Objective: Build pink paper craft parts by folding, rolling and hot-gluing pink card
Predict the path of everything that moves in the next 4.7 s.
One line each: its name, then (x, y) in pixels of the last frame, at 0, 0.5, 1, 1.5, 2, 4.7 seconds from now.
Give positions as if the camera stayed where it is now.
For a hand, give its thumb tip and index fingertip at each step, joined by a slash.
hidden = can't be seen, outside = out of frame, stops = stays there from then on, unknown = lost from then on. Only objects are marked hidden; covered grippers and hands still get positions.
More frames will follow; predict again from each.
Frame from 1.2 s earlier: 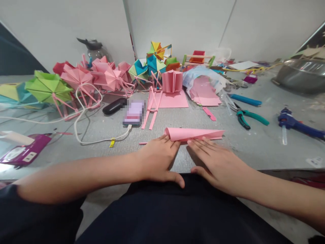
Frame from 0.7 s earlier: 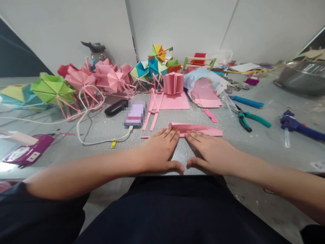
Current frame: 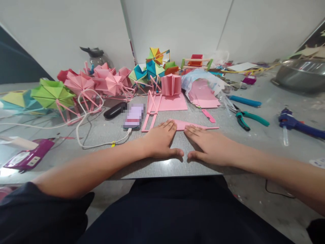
rolled pink paper tube: (181, 127) (180, 125) (181, 125) (190, 152) (190, 149) (192, 148)
blue hot glue gun: (298, 125) (298, 125) (298, 125) (298, 125) (298, 125) (239, 127)
left hand: (186, 157)/(176, 125) (183, 145)/(175, 127) (184, 146)/(174, 126) (188, 186)/(184, 155) (186, 181)/(182, 150) (184, 181)/(174, 158)
right hand: (185, 156)/(182, 131) (189, 133)/(183, 128) (193, 125)/(193, 129) (211, 151)/(211, 159) (205, 157)/(202, 157) (233, 131)/(240, 139)

